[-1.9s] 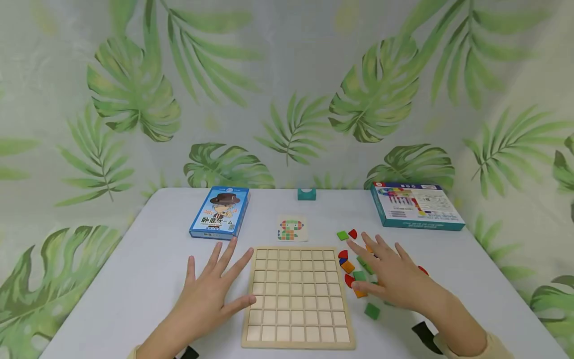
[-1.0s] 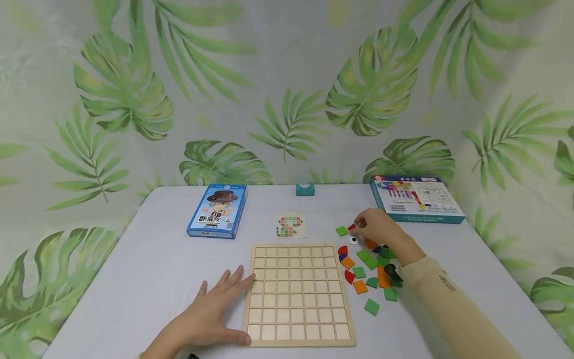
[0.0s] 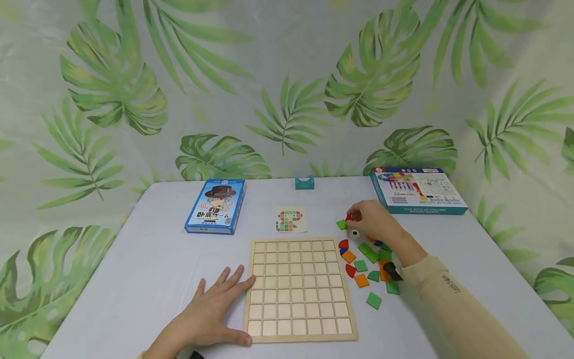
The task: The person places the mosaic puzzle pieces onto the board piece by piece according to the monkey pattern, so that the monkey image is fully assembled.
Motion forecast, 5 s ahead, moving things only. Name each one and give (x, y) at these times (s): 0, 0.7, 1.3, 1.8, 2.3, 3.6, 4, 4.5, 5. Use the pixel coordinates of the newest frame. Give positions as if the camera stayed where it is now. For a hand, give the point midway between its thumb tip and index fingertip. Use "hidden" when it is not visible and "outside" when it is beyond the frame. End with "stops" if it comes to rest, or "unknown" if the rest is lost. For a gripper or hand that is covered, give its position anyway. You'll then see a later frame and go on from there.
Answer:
red quarter-circle tile: (351, 216) (320, 247) (319, 254) stops
light green square tile: (342, 224) (342, 224) (342, 224) (342, 224) hidden (342, 224) (343, 223) (333, 229) (321, 237)
right hand: (350, 220) (321, 250) (319, 256) (317, 255) (332, 233) (344, 224) (344, 225) (336, 228) (324, 238)

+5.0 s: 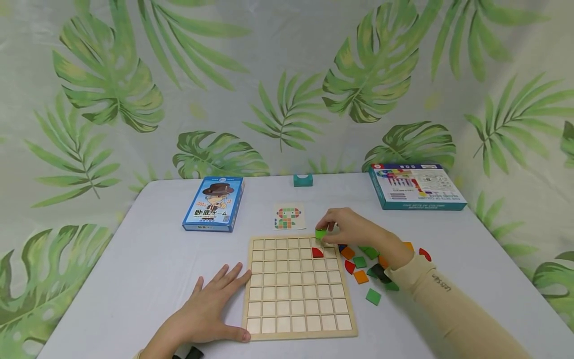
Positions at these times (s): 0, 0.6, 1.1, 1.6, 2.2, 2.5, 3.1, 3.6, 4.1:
light green square tile: (320, 234) (310, 247) (307, 252) stops
right hand: (322, 235) (311, 248) (308, 253) (307, 254) (313, 243) (328, 231) (358, 229) (362, 241) (361, 242)

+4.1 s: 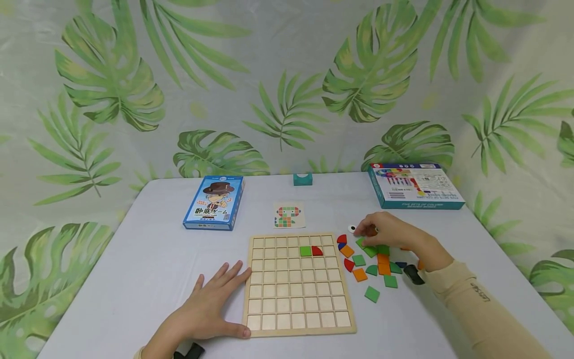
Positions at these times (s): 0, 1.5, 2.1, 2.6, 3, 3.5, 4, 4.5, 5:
light green square tile: (361, 241) (359, 238) (332, 235) (303, 245) (294, 250) stops
right hand: (360, 240) (359, 240) (334, 237) (305, 246) (295, 251) (295, 253) (294, 253) (320, 239) (358, 238)

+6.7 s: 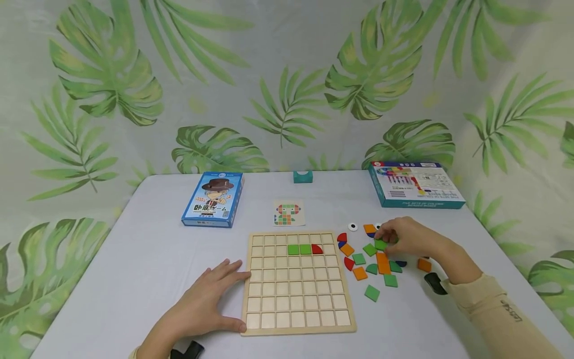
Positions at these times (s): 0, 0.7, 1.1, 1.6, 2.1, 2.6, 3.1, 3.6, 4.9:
light green square tile: (380, 244) (343, 234) (315, 235) (292, 243) (282, 249) stops
right hand: (381, 248) (347, 235) (319, 237) (297, 243) (286, 249) (284, 250) (290, 245) (335, 231) (346, 237)

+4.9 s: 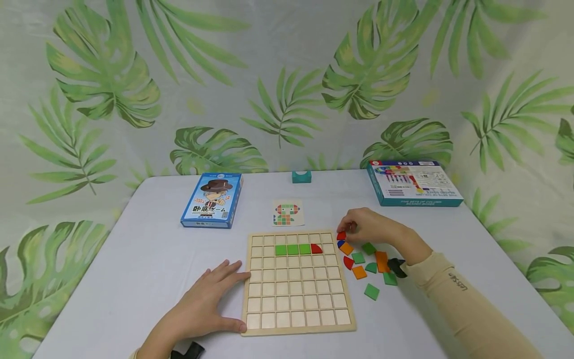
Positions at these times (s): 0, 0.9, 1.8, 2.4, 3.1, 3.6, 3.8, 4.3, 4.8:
red quarter-circle tile: (342, 235) (340, 232) (320, 226) (286, 238) (269, 250) stops
right hand: (346, 236) (344, 232) (325, 227) (292, 239) (275, 251) (273, 252) (273, 252) (303, 239) (339, 236)

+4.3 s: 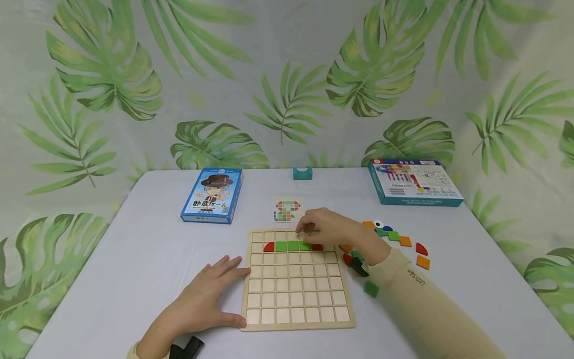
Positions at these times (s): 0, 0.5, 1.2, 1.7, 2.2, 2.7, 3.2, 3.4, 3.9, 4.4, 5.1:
orange square tile: (345, 247) (345, 247) (346, 245) (346, 245) (346, 243) (349, 240) (326, 234) (310, 236) (281, 249) (270, 257) (268, 258)
right hand: (304, 237) (340, 234) (349, 245) (349, 244) (348, 245) (351, 242) (328, 236) (313, 238) (283, 251) (272, 257) (271, 259)

